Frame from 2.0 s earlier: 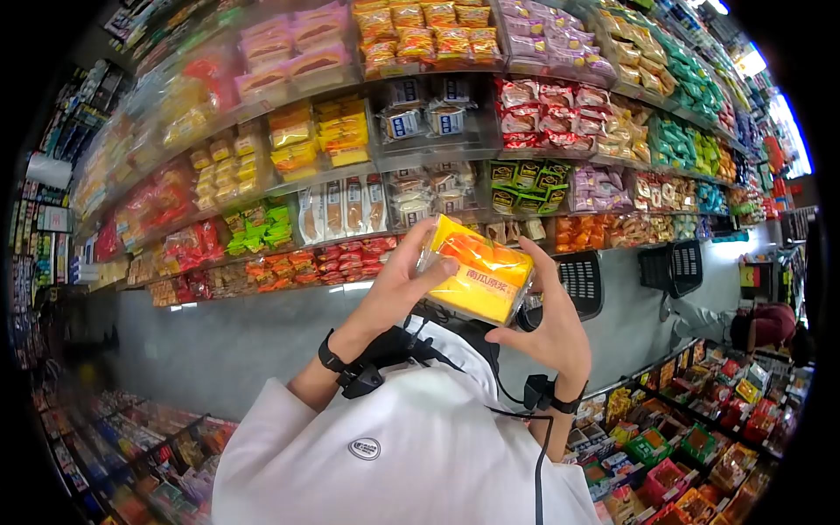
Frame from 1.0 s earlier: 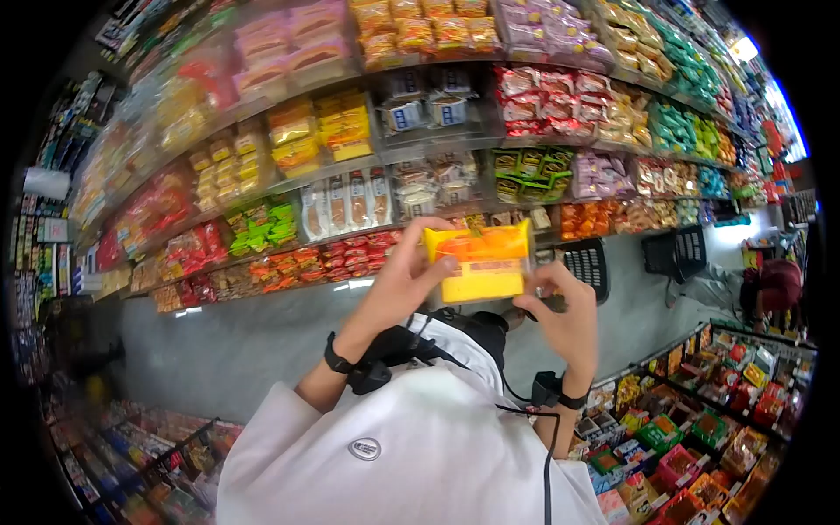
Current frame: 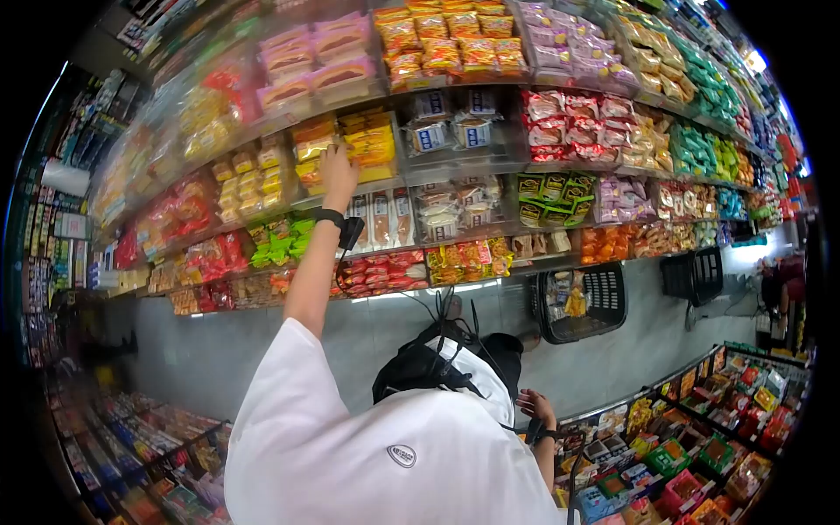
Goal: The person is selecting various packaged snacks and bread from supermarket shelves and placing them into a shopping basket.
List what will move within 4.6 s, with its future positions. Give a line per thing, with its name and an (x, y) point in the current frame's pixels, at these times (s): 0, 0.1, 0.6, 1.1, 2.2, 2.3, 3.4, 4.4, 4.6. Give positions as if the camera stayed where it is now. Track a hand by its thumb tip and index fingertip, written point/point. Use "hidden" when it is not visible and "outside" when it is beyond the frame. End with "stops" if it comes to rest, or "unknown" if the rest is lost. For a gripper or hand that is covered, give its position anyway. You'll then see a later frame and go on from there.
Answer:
clear bread packet with blue label: hidden hidden hidden (543, 298) (543, 298) (543, 298) (584, 304) (668, 263) (669, 265)
left hand: (352, 161)/(347, 147) (358, 163)/(354, 151) (446, 219)/(452, 214) (579, 310)/(577, 310) (567, 307)/(562, 307) (561, 302)/(558, 300) (591, 304)/(591, 305) (662, 289)/(677, 286) (670, 289)/(679, 248)
right hand: (529, 387)/(520, 390) (529, 389)/(520, 396) (530, 381)/(524, 399) (554, 374)/(551, 389) (586, 377)/(587, 388) (581, 378)/(583, 389) (568, 373)/(566, 384) (689, 291)/(707, 244) (685, 297)/(714, 249)

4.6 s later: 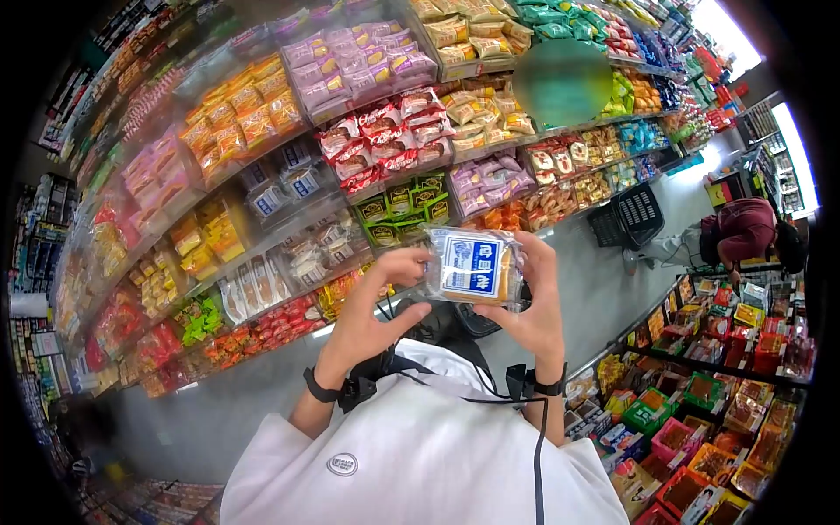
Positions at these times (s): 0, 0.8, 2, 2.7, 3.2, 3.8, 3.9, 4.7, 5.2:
clear bread packet with blue label: (474, 266) (451, 302) (452, 332) (413, 302) (411, 299) (390, 281) (377, 268) (272, 205) (275, 215)
left hand: (429, 313)/(423, 266) (427, 324)/(422, 277) (436, 314)/(427, 299) (380, 318)/(362, 321) (379, 317)/(362, 298) (381, 303)/(368, 251) (367, 286)/(352, 241) (276, 224)/(258, 199) (366, 227)/(368, 219)
right hand: (472, 310)/(516, 234) (463, 337)/(494, 244) (479, 326)/(477, 286) (431, 317)/(433, 273) (437, 291)/(430, 266) (416, 267)/(407, 250) (422, 259)/(411, 242) (498, 362)/(493, 365) (484, 376)/(483, 387)

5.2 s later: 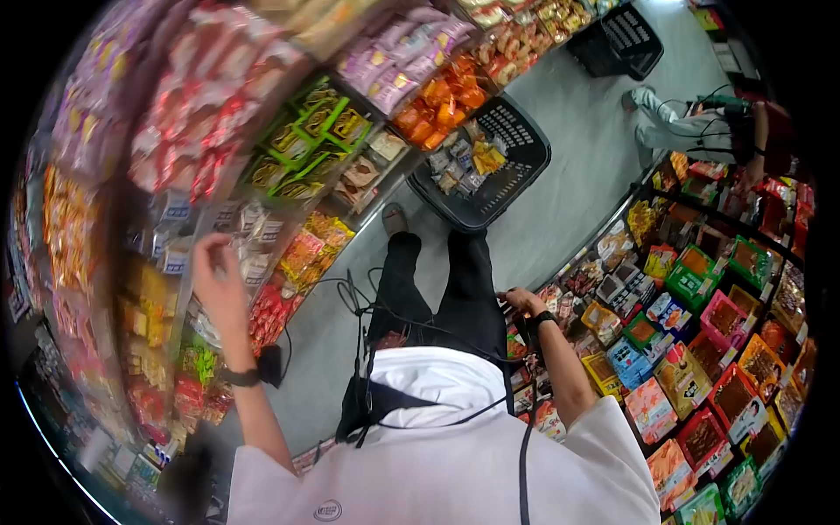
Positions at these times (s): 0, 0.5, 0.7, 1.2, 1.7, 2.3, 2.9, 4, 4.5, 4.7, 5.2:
clear bread packet with blue label: hidden (465, 154) (465, 154) (465, 154) (469, 163) (489, 169) (483, 263) (284, 439) (301, 443) (306, 439) (311, 428)
left hand: (230, 249)/(227, 238) (482, 206)/(478, 207) (485, 183)/(479, 186) (464, 165)/(460, 166) (465, 169)/(465, 170) (482, 185)/(483, 188) (414, 347)/(429, 346) (257, 446)/(214, 413) (262, 442)/(221, 417) (264, 442)/(223, 415) (266, 437)/(220, 410)
right hand: (496, 293)/(500, 303) (514, 280)/(523, 293) (536, 269)/(545, 285) (550, 276)/(561, 289) (544, 277)/(556, 288) (518, 280)/(523, 294) (519, 288)/(548, 213) (316, 488)/(276, 408) (331, 507)/(300, 397) (340, 485)/(304, 395) (356, 450)/(313, 381)

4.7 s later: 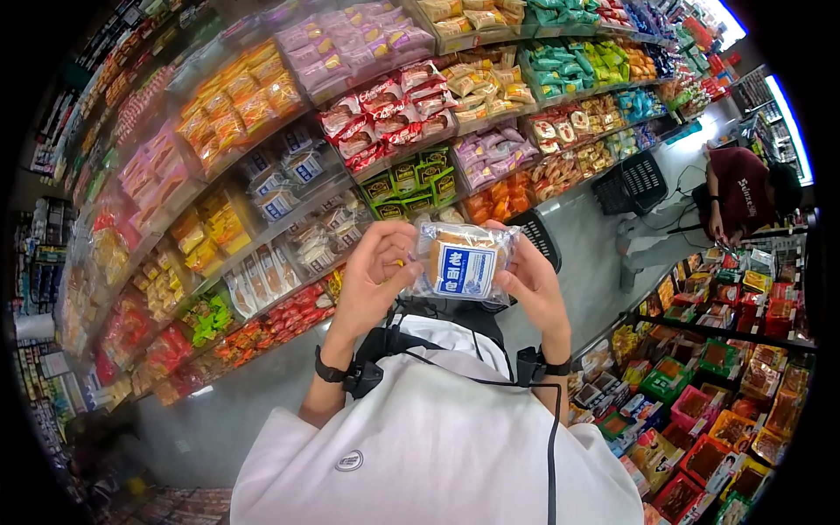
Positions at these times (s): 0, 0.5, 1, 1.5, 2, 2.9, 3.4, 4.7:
clear bread packet with blue label: (463, 262) (460, 265) (459, 274) (461, 278) (454, 266) (437, 256) (427, 252) (308, 165)
left hand: (418, 269)/(411, 231) (417, 269)/(409, 229) (418, 281)/(412, 240) (423, 281)/(419, 245) (422, 265)/(415, 218) (404, 264)/(400, 233) (397, 271)/(391, 228) (311, 169)/(309, 156)
right hand: (495, 271)/(490, 221) (494, 273)/(487, 226) (468, 290)/(473, 243) (479, 288)/(479, 246) (468, 284)/(474, 229) (461, 279)/(471, 219) (449, 278)/(460, 232) (535, 320)/(526, 319)

